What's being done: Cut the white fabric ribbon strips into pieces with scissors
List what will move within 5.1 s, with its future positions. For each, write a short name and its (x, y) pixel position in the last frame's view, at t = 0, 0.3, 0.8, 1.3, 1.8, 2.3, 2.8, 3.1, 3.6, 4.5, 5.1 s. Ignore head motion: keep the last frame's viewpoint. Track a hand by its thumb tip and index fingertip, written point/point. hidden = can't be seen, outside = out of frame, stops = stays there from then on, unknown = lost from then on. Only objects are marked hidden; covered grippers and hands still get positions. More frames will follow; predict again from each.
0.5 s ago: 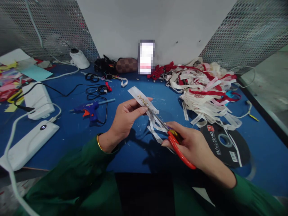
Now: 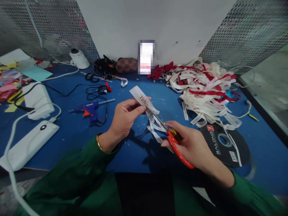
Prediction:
white ribbon with gold lettering: (147, 103) (147, 104) (147, 104) (147, 104) (149, 106) (148, 106) (150, 109) (149, 109) (150, 108) (150, 112) (150, 119)

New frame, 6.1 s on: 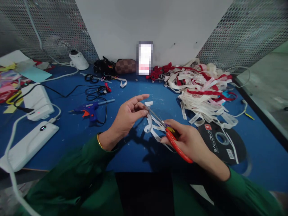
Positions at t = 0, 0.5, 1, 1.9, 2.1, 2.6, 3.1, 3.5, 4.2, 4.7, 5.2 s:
red and yellow handled scissors: (171, 134) (181, 119) (174, 118) (182, 129) stops
white ribbon with gold lettering: (149, 121) (149, 125) (148, 129) (153, 129) (153, 128) (152, 125) (137, 123) (161, 99) (149, 122) (145, 121) (144, 122)
left hand: (150, 112)/(150, 96) (145, 105)/(145, 100) (140, 104)/(141, 101) (146, 112)/(146, 107) (145, 110)/(145, 106) (148, 106)/(148, 110) (123, 95)/(126, 96) (114, 93)/(115, 93) (122, 97)/(124, 98) (126, 99)/(127, 99) (126, 99)/(129, 100)
right hand: (159, 138)/(162, 127) (168, 117)/(175, 108) (172, 116)/(177, 108) (143, 125)/(146, 126) (146, 119)/(145, 126) (149, 116)/(148, 123) (139, 137)/(140, 140) (205, 97)/(191, 108) (209, 92)/(206, 92) (186, 83)/(188, 87) (171, 94)/(171, 88)

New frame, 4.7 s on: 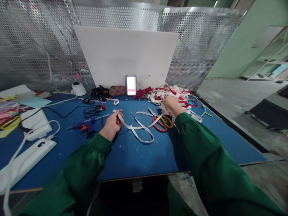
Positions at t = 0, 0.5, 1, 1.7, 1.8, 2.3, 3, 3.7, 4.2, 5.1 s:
white ribbon with gold lettering: (136, 127) (136, 128) (133, 128) (133, 128) (133, 128) (133, 129) (134, 129) (135, 129) (132, 110) (168, 106)
long white printed ribbon: hidden hidden (150, 112) (167, 102) (171, 100) (190, 90) (161, 74) (168, 98) hidden hidden
left hand: (120, 111)/(121, 111) (120, 111)/(123, 111) (125, 113)/(127, 113) (126, 114)/(128, 113) (126, 113)/(128, 113) (126, 112)/(128, 112) (127, 112)/(129, 113) (128, 111)/(129, 111) (112, 102)/(114, 101) (138, 121)/(139, 122)
right hand: (161, 97)/(165, 100) (153, 105)/(152, 101) (145, 119)/(141, 119) unknown

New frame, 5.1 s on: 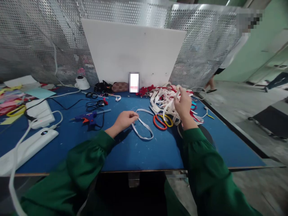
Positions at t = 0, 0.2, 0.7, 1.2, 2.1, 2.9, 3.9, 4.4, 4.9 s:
narrow white ribbon strip: (144, 124) (145, 125) (145, 124) (145, 122) (150, 122) (144, 112) stops
wide white ribbon strip: hidden hidden (159, 108) (174, 104) (165, 130) (130, 114) (115, 117) (114, 118) (104, 119)
plain cream ribbon strip: hidden hidden hidden hidden hidden hidden (179, 88) (184, 61) (155, 98)
cream ribbon strip with printed text: hidden hidden hidden hidden hidden hidden (182, 87) (191, 54) (160, 95)
left hand: (139, 118)/(139, 118) (147, 136)/(145, 128) (142, 134)/(141, 134) (142, 127)/(141, 128) (155, 113)/(153, 115) (120, 112)/(119, 113) (146, 122)/(142, 129) (147, 121)/(142, 129) (130, 104)/(133, 109)
right hand: (175, 97)/(179, 87) (172, 100)/(175, 94) (159, 108)/(159, 109) (172, 91)/(170, 94) (149, 114)/(154, 120) (155, 111)/(159, 112) (181, 84)/(181, 84) (194, 50)/(193, 47) (160, 88)/(158, 84)

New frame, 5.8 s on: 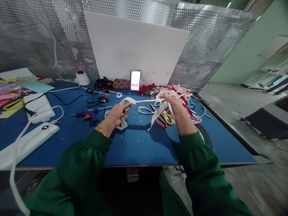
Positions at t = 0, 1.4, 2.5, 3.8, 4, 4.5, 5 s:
plain cream ribbon strip: (142, 101) (137, 114) (130, 106) stops
cream ribbon strip with printed text: (161, 110) (169, 101) (155, 101) (141, 101) (135, 106) (146, 114) (145, 113)
left hand: (135, 104)/(134, 108) (129, 100)/(127, 105) (137, 106)/(135, 107) (117, 97)/(114, 102) (110, 99)/(107, 103) (149, 119)/(151, 114) (144, 115)/(140, 122)
right hand: (164, 95)/(162, 97) (173, 94)/(172, 89) (178, 96)/(180, 94) (167, 97)/(168, 99) (157, 103)/(158, 101) (148, 110)/(146, 106) (148, 110)/(146, 112)

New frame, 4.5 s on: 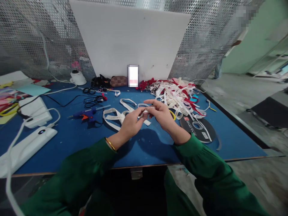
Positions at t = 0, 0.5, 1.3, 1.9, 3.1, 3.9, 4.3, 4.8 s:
cream ribbon strip with printed text: (145, 112) (143, 111) (143, 112) (138, 114) (137, 112) (140, 111) (141, 111) (143, 110)
left hand: (148, 117)/(150, 111) (142, 113)/(139, 121) (145, 113)/(145, 113) (140, 115)/(137, 120) (140, 110)/(134, 116) (143, 113)/(140, 117) (142, 112)/(143, 115) (141, 111)/(143, 115)
right hand: (146, 108)/(144, 103) (146, 108)/(145, 110) (143, 112)/(142, 114) (141, 112)/(140, 115) (139, 113)/(136, 113) (143, 111)/(144, 112) (143, 110)/(146, 112) (144, 110)/(147, 103)

